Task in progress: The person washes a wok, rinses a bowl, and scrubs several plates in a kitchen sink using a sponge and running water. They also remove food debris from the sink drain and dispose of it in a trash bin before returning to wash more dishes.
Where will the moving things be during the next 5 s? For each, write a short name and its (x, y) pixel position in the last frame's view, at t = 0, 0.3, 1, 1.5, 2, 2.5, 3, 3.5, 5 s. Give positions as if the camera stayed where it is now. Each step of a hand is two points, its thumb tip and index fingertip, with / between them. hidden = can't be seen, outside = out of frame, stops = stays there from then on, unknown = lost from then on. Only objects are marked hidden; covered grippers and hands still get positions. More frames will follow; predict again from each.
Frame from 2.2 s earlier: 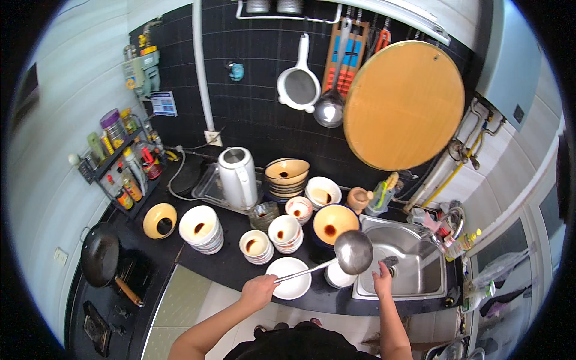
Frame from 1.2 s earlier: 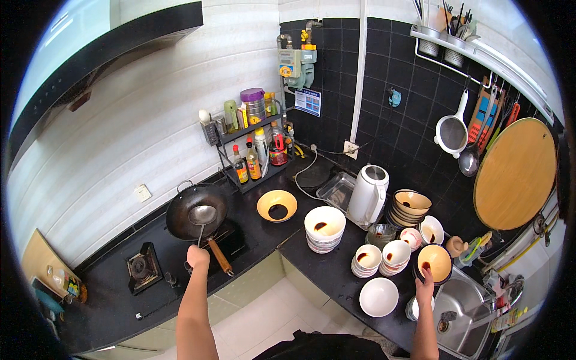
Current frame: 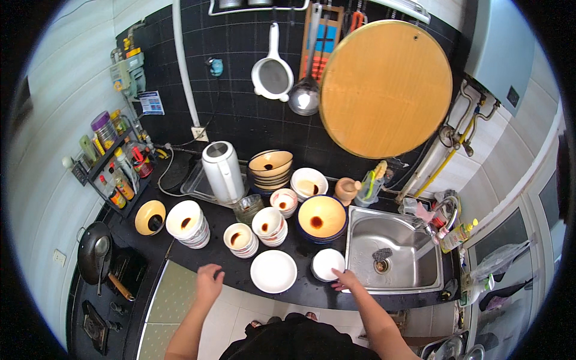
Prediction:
small blue-patterned white bowl: (328, 265) (324, 267) (409, 270) (418, 259) (408, 256) (407, 258) (406, 252) stops
left hand: (221, 275)/(218, 269) (264, 283)/(263, 277) (348, 271)/(350, 267) (409, 257)/(403, 253) (393, 267)/(388, 260) (392, 269)/(386, 264) (392, 264)/(386, 261) stops
right hand: (333, 269)/(339, 273) (328, 272)/(331, 268) (400, 282)/(395, 277) (403, 273)/(395, 270) (421, 253)/(419, 251) (433, 233)/(436, 236) (431, 245)/(433, 235) (417, 237)/(420, 238) (419, 235)/(420, 236)

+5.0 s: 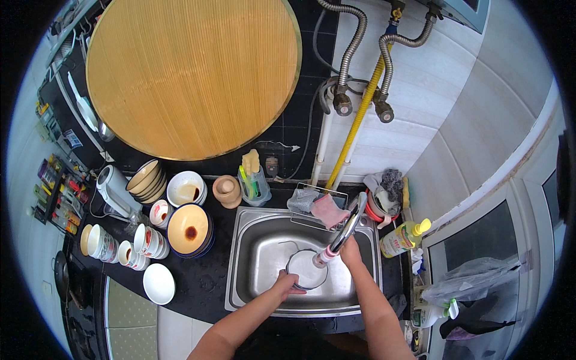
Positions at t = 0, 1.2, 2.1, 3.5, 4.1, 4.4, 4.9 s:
small blue-patterned white bowl: (307, 269) (330, 268) (325, 264) (301, 270) (314, 281) (316, 283) (270, 278)
wide shallow white bowl: (158, 283) (158, 283) (158, 283) (158, 283) (188, 284) (233, 277) (228, 280)
left hand: (298, 280)/(293, 274) (323, 266)/(313, 249) (322, 260)/(313, 242) (180, 289)/(198, 299) (189, 301)/(191, 294) (222, 285)/(219, 267) (223, 289)/(224, 280)
right hand: (340, 238)/(342, 238) (324, 276)/(323, 270) (325, 265)/(315, 262) (303, 275)/(288, 273) (316, 287)/(305, 284) (320, 289)/(309, 285) (275, 284)/(277, 273)

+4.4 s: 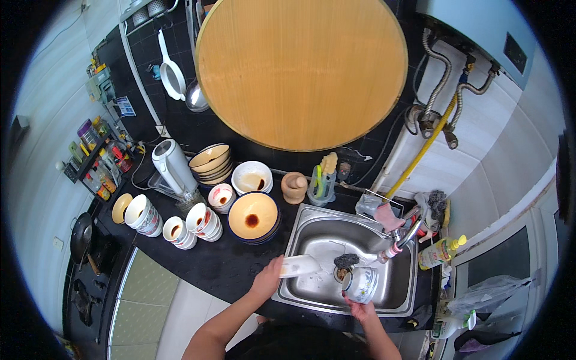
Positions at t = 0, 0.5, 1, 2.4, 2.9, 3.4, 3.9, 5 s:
small blue-patterned white bowl: (360, 284) (323, 274) (246, 271) (102, 329) (88, 342) (85, 346) (78, 338) (73, 332)
wide shallow white bowl: (298, 266) (288, 269) (236, 274) (108, 335) (94, 346) (90, 350) (82, 341) (75, 335)
left hand: (278, 274)/(279, 257) (276, 278)/(277, 270) (236, 287)/(237, 276) (120, 344)/(121, 341) (105, 353)/(107, 351) (98, 354)/(99, 352) (89, 345)/(90, 344) (84, 344)/(84, 345)
right hand: (362, 290)/(352, 285) (329, 279)/(331, 270) (264, 267)/(267, 257) (99, 310)/(101, 310) (88, 323)/(89, 323) (81, 324)/(82, 322) (79, 325)/(81, 323) (81, 319)/(82, 314)

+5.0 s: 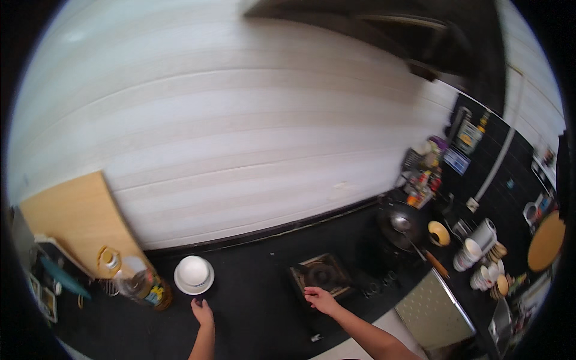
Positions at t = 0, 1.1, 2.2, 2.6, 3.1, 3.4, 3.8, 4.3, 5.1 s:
steel wool scourer: (490, 332) (490, 332) (490, 332) (490, 332) (490, 332) (490, 332) (484, 335) (498, 333) (513, 316)
left hand: (204, 301)/(196, 299) (458, 334)/(464, 325) (493, 303)/(496, 298) (496, 307)/(498, 304) (496, 317)/(497, 314) (493, 327)/(494, 323) (488, 332)/(490, 328) (493, 335)/(489, 338) (511, 318)/(514, 314)
right hand: (305, 296)/(304, 289) (460, 343)/(460, 340) (489, 330)/(489, 329) (491, 336)/(490, 336) (479, 348)/(478, 348) (481, 340)/(478, 341) (480, 343)/(481, 342) (494, 340)/(496, 337) (507, 335)/(508, 333)

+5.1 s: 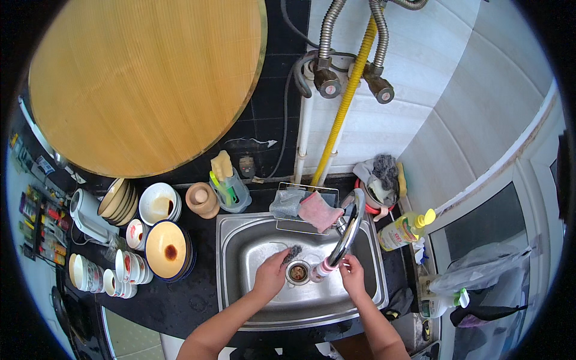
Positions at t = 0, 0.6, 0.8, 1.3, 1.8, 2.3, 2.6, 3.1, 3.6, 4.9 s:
steel wool scourer: (292, 254) (315, 209) (315, 209) (315, 209) (315, 209) (315, 209) (315, 209) (315, 209) (315, 209) hidden
metal drain strainer: (298, 272) (298, 272) (298, 272) (298, 272) (300, 272) (312, 275) (298, 278) (252, 290) (244, 291) hidden
left hand: (285, 265)/(289, 249) (257, 245)/(262, 234) (245, 278)/(250, 268) (255, 284)/(258, 272) (256, 293)/(258, 283) (257, 300)/(258, 294) (256, 295)/(258, 290) (249, 280)/(255, 281) (224, 284)/(236, 287) unknown
right hand: (340, 264)/(340, 256) (306, 275)/(304, 269) (287, 263)/(287, 250) (310, 283)/(309, 275) (297, 285)/(300, 280) (318, 284)/(317, 282) (311, 289)/(308, 287) (277, 295)/(272, 294) (266, 289)/(264, 289) unknown

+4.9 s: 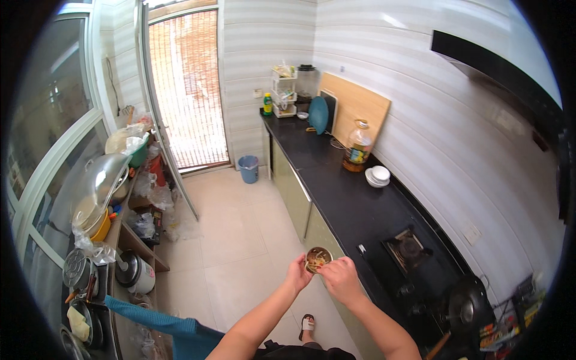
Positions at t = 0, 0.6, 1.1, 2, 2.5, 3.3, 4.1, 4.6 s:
metal drain strainer: (318, 260) (265, 174) (248, 134) (246, 132) (250, 154) (256, 176) (256, 174) (248, 156)
left hand: (303, 254)/(313, 252) (257, 187)/(265, 183) (240, 149)/(245, 149) (235, 132)/(239, 134) (239, 146)/(242, 148) (245, 164)/(246, 166) (246, 163)/(247, 165) (246, 156)/(244, 158)
right hand: (326, 274)/(322, 271) (273, 179)/(270, 178) (252, 137)/(251, 136) (249, 130)/(250, 130) (253, 153)/(253, 154) (259, 173)/(260, 175) (259, 172)/(259, 173) (248, 156)/(249, 155)

